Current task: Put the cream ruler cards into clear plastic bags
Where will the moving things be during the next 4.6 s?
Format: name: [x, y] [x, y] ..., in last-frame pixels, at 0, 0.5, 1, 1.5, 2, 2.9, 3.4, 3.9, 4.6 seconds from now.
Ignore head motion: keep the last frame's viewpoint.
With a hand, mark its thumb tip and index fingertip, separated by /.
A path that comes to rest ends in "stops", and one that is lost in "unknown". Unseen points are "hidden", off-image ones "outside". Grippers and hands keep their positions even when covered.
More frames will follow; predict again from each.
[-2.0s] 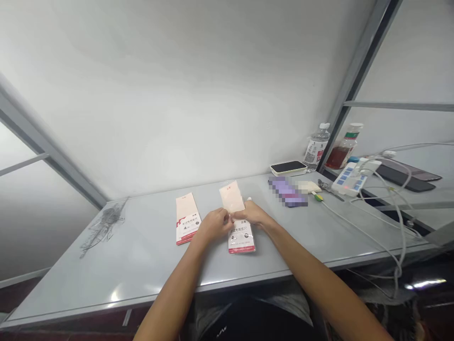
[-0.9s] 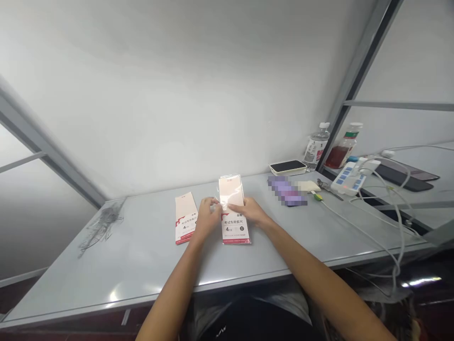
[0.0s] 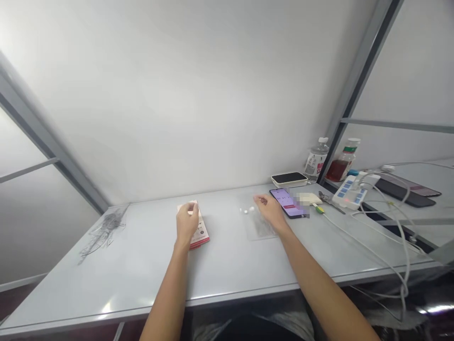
cream ruler card with red and white label: [196, 224] [194, 222] [197, 214] [200, 206] [218, 214] [220, 217] [220, 217] [218, 215] [215, 212]
clear plastic bag: [258, 218] [259, 219] [261, 218] [248, 211] [242, 210] [245, 211] [241, 212] stops
left hand: [196, 206]/[197, 208] [203, 213]/[189, 215] unknown
right hand: [254, 197]/[255, 200] [252, 204]/[258, 204] [251, 206]/[259, 211] [247, 201]/[245, 194] [246, 199]/[240, 189] [250, 195]/[238, 190] [248, 196]/[237, 193] [242, 200]/[230, 199] [240, 201]/[226, 208]

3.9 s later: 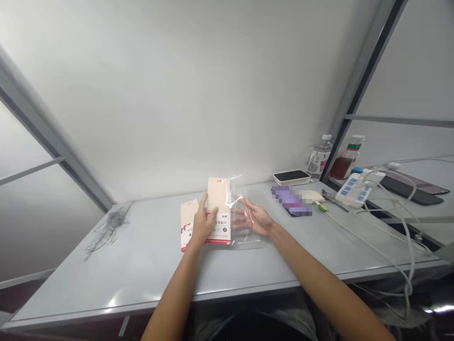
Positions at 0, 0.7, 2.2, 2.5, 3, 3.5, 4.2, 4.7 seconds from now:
cream ruler card with red and white label: [220, 213] [216, 210] [226, 213] [229, 214] [230, 215] [231, 214] [226, 217] [230, 223]
clear plastic bag: [243, 212] [239, 212] [229, 211] [231, 212] [230, 213] [232, 213] [225, 217] [230, 223]
right hand: [244, 198]/[232, 197] [243, 199]/[229, 206] [231, 215]/[228, 215] [232, 211]/[229, 212] [230, 215]/[231, 216] [231, 214]/[232, 216] [237, 211]/[239, 215] [246, 209]/[246, 212]

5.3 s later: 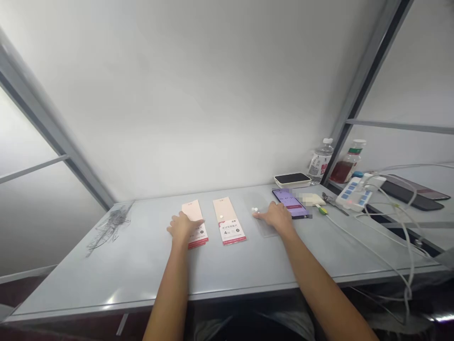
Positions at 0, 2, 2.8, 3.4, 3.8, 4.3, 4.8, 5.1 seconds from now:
cream ruler card with red and white label: [194, 223] [196, 212] [219, 220] [217, 220] [215, 220] stops
clear plastic bag: [261, 216] [251, 212] [244, 215] [246, 204] [246, 204] [248, 203] [242, 212] [241, 216]
left hand: [203, 219]/[186, 217] [191, 203]/[187, 204] [215, 207]/[213, 204] [213, 208]/[212, 205] [213, 207]/[211, 204] [212, 206]/[211, 201] stops
right hand: [255, 213]/[271, 209] [249, 200]/[249, 192] [244, 203]/[239, 194] [254, 193]/[245, 191] [255, 193]/[244, 191] [258, 192]/[247, 189] [249, 196]/[237, 196] [242, 201]/[233, 201]

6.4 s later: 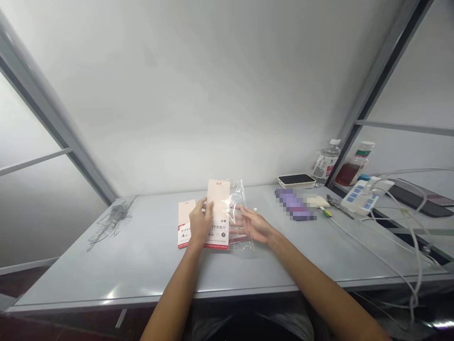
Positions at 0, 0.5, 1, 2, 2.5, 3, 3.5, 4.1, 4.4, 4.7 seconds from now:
cream ruler card with red and white label: [218, 215] [218, 214] [235, 208] [235, 214] [236, 212] [234, 218] [231, 218] [233, 223] stops
cream ruler card with red and white label: [187, 223] [187, 223] [187, 223] [187, 223] [187, 223] [187, 223] [187, 223] [192, 222] [193, 219] [202, 212]
left hand: [211, 203]/[210, 199] [211, 203]/[210, 199] [227, 210]/[233, 214] [229, 215]/[229, 221] [230, 210]/[227, 212] [228, 210]/[227, 219] [223, 209]/[217, 210] [202, 223]/[184, 219] [198, 219]/[182, 213] [203, 208]/[193, 200]
right hand: [240, 207]/[231, 206] [236, 210]/[227, 209] [242, 205]/[240, 203] [231, 217]/[230, 214] [234, 215]/[232, 209] [233, 217]/[231, 212] [235, 215]/[236, 213] [257, 216]/[270, 213] [256, 219]/[269, 215] [260, 213]/[264, 212]

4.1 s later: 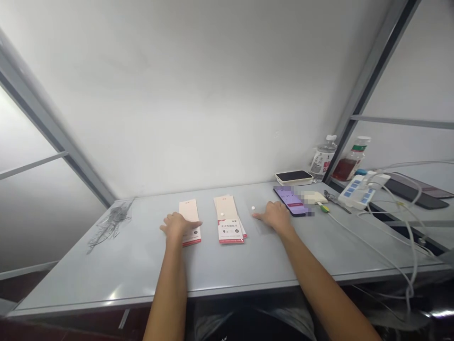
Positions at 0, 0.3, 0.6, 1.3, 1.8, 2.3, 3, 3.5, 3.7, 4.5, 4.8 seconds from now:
cream ruler card with red and white label: [190, 222] [190, 218] [199, 211] [226, 218] [218, 211] [209, 204] [209, 204] [216, 208] [220, 210] [223, 212] [227, 209]
clear plastic bag: [261, 216] [260, 211] [258, 213] [243, 202] [241, 204] [236, 200] [233, 201] [234, 206] [236, 206] [236, 211] [237, 210]
left hand: [201, 222]/[183, 218] [196, 218]/[180, 213] [201, 207]/[191, 200] [229, 215]/[228, 214] [220, 207]/[218, 205] [210, 201]/[208, 201] [210, 202]/[208, 201] [216, 204]/[215, 202] [219, 206]/[218, 203] [216, 204]/[220, 210] [224, 210]/[227, 216]
right hand: [255, 213]/[268, 210] [254, 217]/[266, 213] [257, 210]/[262, 209] [245, 201]/[238, 193] [250, 195]/[239, 193] [247, 196]/[235, 192] [244, 198]/[232, 193] [243, 200]/[231, 194] [240, 201]/[235, 192] [236, 203]/[229, 199] [242, 199]/[233, 198]

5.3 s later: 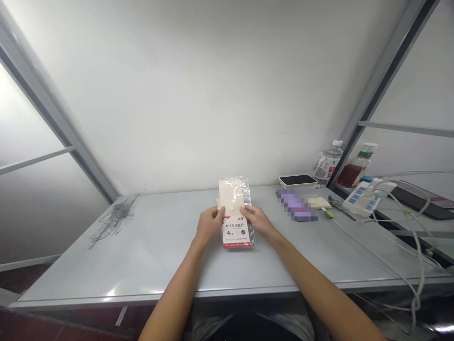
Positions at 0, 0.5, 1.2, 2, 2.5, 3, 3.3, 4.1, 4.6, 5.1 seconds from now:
cream ruler card with red and white label: [234, 214] [238, 216] [236, 217] [229, 221] [228, 217] [240, 219] [242, 219] [242, 224] [239, 212] [233, 210]
clear plastic bag: [239, 213] [239, 214] [236, 216] [229, 221] [228, 217] [240, 219] [242, 219] [242, 224] [240, 211] [235, 210]
left hand: [225, 209]/[222, 222] [229, 214]/[226, 225] [230, 209]/[228, 220] [210, 202]/[209, 208] [220, 215]/[219, 221] [231, 218]/[233, 217] [234, 221]/[236, 222] [234, 222]/[236, 230] [225, 209]/[223, 207] [223, 205]/[223, 212]
right hand: [239, 208]/[233, 209] [236, 212]/[236, 218] [236, 212]/[235, 215] [241, 210]/[239, 211] [241, 211]/[241, 212] [236, 216]/[239, 222] [239, 217]/[243, 223] [242, 221]/[243, 228] [241, 209]/[239, 216] [241, 207]/[239, 209]

